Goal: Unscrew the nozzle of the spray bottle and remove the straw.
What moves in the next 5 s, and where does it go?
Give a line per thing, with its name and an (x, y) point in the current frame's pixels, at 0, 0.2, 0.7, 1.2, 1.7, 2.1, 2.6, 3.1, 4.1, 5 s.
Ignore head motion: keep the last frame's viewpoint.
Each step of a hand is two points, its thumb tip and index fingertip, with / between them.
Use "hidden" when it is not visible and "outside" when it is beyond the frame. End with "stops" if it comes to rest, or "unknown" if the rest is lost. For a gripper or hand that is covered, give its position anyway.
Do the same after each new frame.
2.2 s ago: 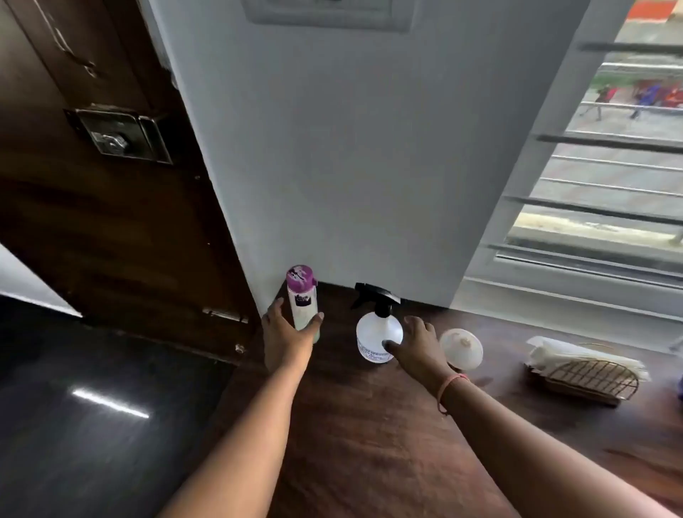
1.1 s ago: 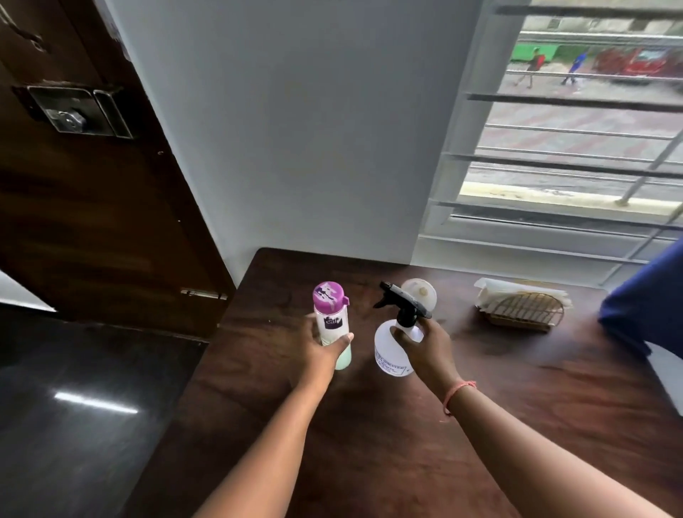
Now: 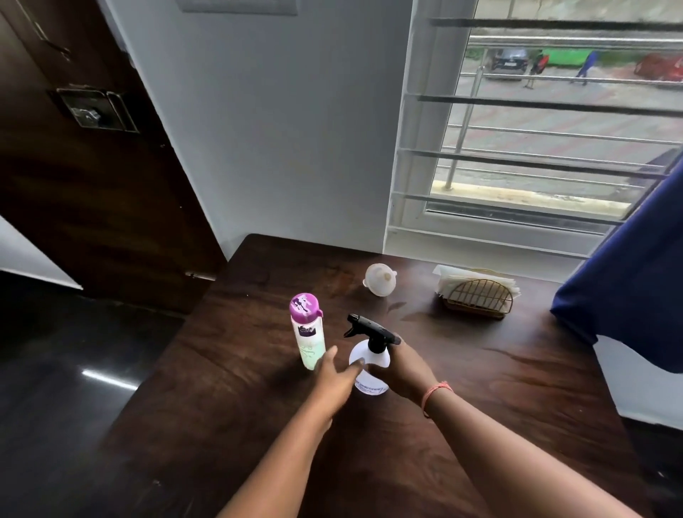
translucent white spray bottle: (370, 368) (377, 371) (384, 372) (390, 366) (396, 361) (393, 366) (389, 371) (389, 370) (393, 364) (393, 350)
black spray nozzle with straw: (374, 332) (382, 332) (386, 331) (389, 327) (392, 332) (414, 339) (395, 340) (399, 340) (379, 286) (289, 235)
left hand: (361, 361)/(335, 346) (382, 350)/(370, 328) (397, 348)/(392, 329) (396, 342)/(385, 334) (414, 343)/(390, 338) (410, 345)/(411, 312) (410, 293)/(377, 317) (393, 339)/(404, 321) (396, 287)/(386, 282) (310, 234)/(314, 240)
right hand: (364, 364)/(373, 338) (372, 368)/(379, 343) (374, 365)/(382, 342) (387, 366)/(387, 347) (385, 364)/(403, 339) (382, 371)/(398, 342) (379, 362)/(398, 342) (383, 362)/(400, 339) (383, 358)/(401, 337) (386, 347)/(403, 323)

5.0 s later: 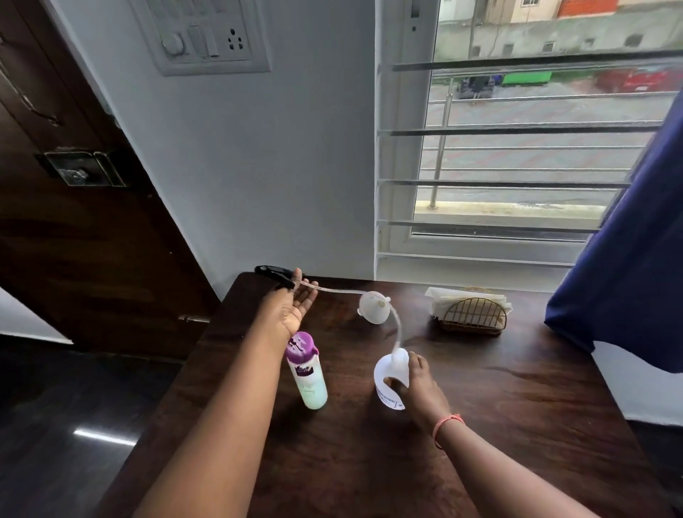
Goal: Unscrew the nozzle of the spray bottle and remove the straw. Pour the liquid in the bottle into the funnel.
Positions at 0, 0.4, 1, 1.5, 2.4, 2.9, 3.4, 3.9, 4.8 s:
black spray nozzle with straw: (277, 276) (249, 319) (275, 351) (277, 357) (265, 370) (261, 374) stops
left hand: (299, 271)/(303, 277) (267, 303)/(270, 307) (279, 350)/(283, 365) (284, 359)/(285, 367) (275, 376)/(272, 355) unknown
right hand: (386, 378)/(401, 351) (386, 375)/(405, 353) (370, 377)/(405, 333) (282, 340)/(299, 317) (281, 357)/(293, 341) unknown

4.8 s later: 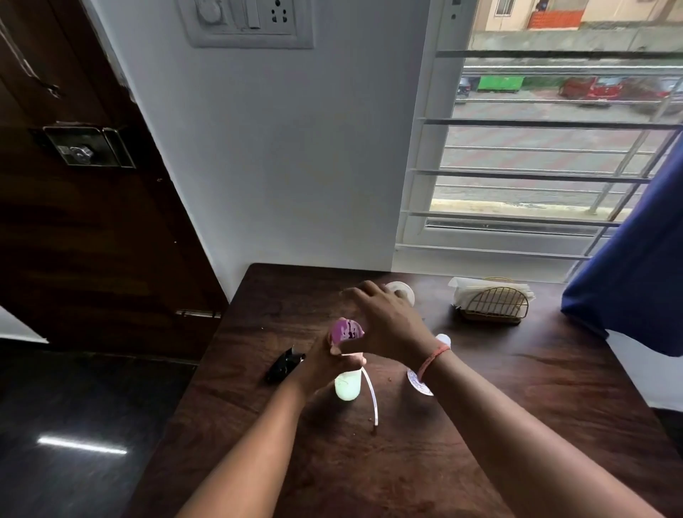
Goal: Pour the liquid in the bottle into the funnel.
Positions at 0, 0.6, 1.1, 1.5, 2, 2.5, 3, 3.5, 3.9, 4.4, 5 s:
tall frosted white-green bottle with purple logo: (348, 370) (348, 371) (349, 372) (350, 367) (350, 367) (352, 358) (353, 341) (353, 343) (365, 339) (393, 318) (383, 317)
purple bottle cap: (347, 332) (346, 332) (347, 333) (373, 299) (370, 351) (376, 361) stops
translucent white plastic funnel: (400, 293) (400, 293) (400, 293) (400, 293) (400, 293) (400, 293) (396, 292) (408, 296) (442, 293) (454, 310) (452, 324)
left hand: (364, 364)/(360, 340) (364, 362)/(361, 341) (364, 363)/(358, 335) (364, 364)/(359, 339) (368, 359)/(358, 336) (377, 351)/(358, 334) (370, 335)/(355, 317) (372, 336)/(356, 318) (384, 335)/(372, 313) (425, 319)/(406, 293) (422, 332)/(408, 303)
right hand: (337, 348)/(341, 292) (355, 341)/(356, 304) (342, 348)/(337, 322) (363, 310)/(361, 287) (371, 356)/(373, 358) (377, 361)/(375, 356) (416, 301)/(404, 295) (413, 293)/(417, 295) (461, 290)/(458, 271) (472, 311)/(466, 292) (467, 327)/(462, 310)

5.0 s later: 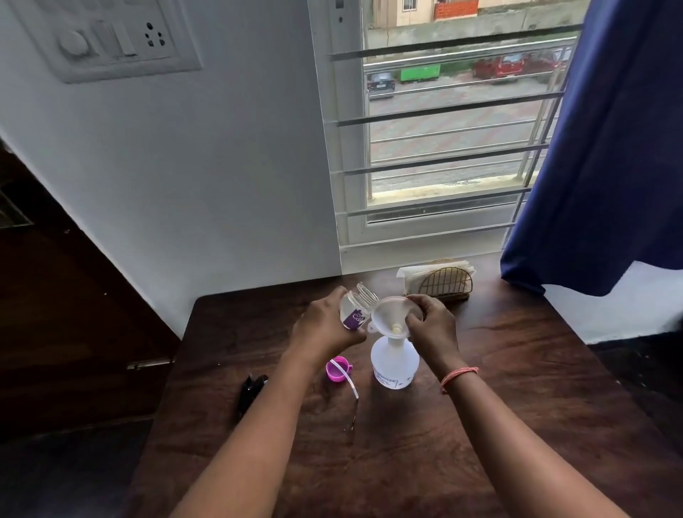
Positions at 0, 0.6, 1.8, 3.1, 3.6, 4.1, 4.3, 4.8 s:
tall frosted white-green bottle with purple logo: (331, 327) (324, 329) (322, 328) (314, 327) (311, 324) stops
left hand: (367, 334)/(351, 308) (364, 341)/(358, 307) (363, 337)/(360, 298) (356, 337)/(356, 298) (353, 335)/(353, 297) (353, 332)/(353, 294) stops
right hand: (413, 317)/(406, 300) (415, 312)/(403, 297) (411, 305)/(402, 294) stops

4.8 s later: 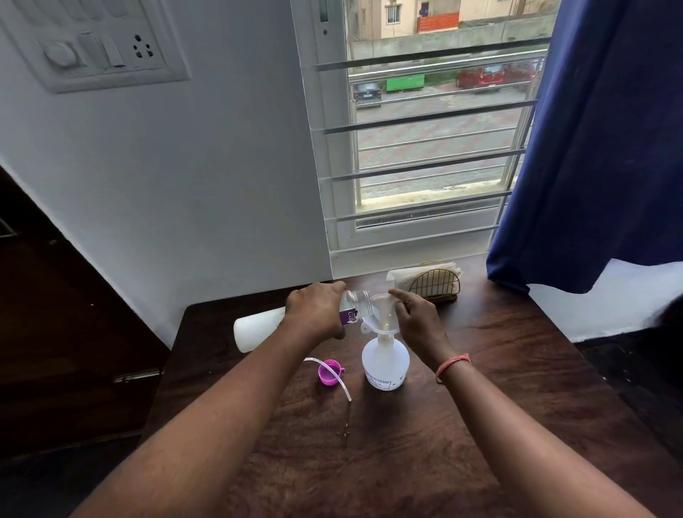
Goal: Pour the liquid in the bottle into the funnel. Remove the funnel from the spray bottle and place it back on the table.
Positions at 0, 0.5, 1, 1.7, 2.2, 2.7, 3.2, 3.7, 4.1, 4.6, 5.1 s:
tall frosted white-green bottle with purple logo: (301, 321) (300, 318) (299, 314) (296, 311) (297, 309) (298, 310) (315, 316) (289, 329) (266, 368) (268, 380) (273, 379)
left hand: (343, 331)/(342, 293) (341, 327)/(340, 291) (337, 324)/(340, 289) (330, 323)/(337, 289) (332, 322)/(338, 288) (332, 322)/(338, 288) (348, 323)/(336, 282) (312, 309)/(294, 293) (283, 350)/(264, 337) (284, 366)/(267, 353) (290, 366)/(274, 355)
right hand: (400, 302)/(392, 290) (399, 300)/(391, 289) (400, 300)/(391, 289) (401, 300)/(391, 288) (401, 299)/(391, 288) (401, 300)/(391, 288) (401, 308)/(387, 297) (370, 285)/(368, 270) (318, 359)/(309, 351) (315, 377)/(315, 351) (312, 362)/(309, 382)

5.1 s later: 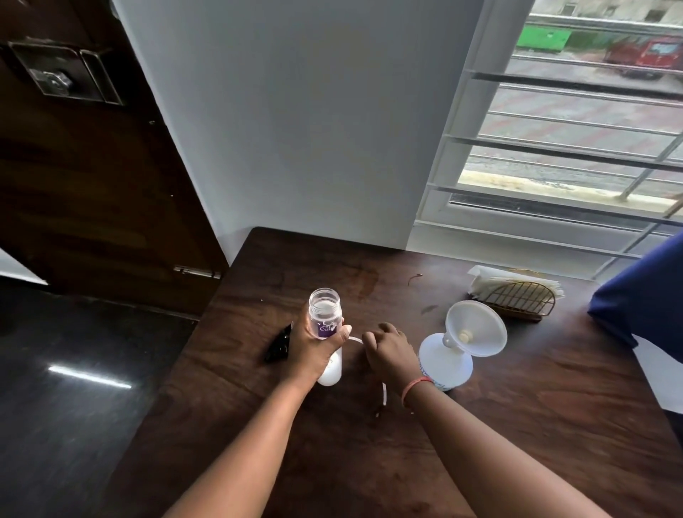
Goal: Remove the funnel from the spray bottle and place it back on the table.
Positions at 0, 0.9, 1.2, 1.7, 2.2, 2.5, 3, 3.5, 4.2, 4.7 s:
tall frosted white-green bottle with purple logo: (327, 337) (329, 353) (328, 355) (329, 357) (330, 358) (329, 357) (330, 357) (330, 357) (334, 351) (327, 344)
purple bottle cap: (373, 346) (378, 350) (377, 352) (357, 297) (328, 331) (326, 336) (327, 338) (330, 330) (338, 327) (341, 305)
left hand: (347, 331)/(333, 314) (355, 348)/(337, 329) (354, 351)/(335, 333) (353, 350)/(337, 326) (356, 360)/(334, 325) (355, 355)/(332, 324) (352, 355)/(331, 323) (351, 356)/(332, 322) (356, 347)/(328, 319) (346, 343)/(336, 322)
right hand: (369, 335)/(359, 352) (382, 348)/(372, 347) (382, 354)/(373, 347) (340, 303)/(356, 284) (318, 349)/(313, 312) (326, 307)/(358, 328) (331, 305)/(330, 294) (321, 350)/(326, 303) (324, 337)/(337, 302) (321, 312)/(338, 287)

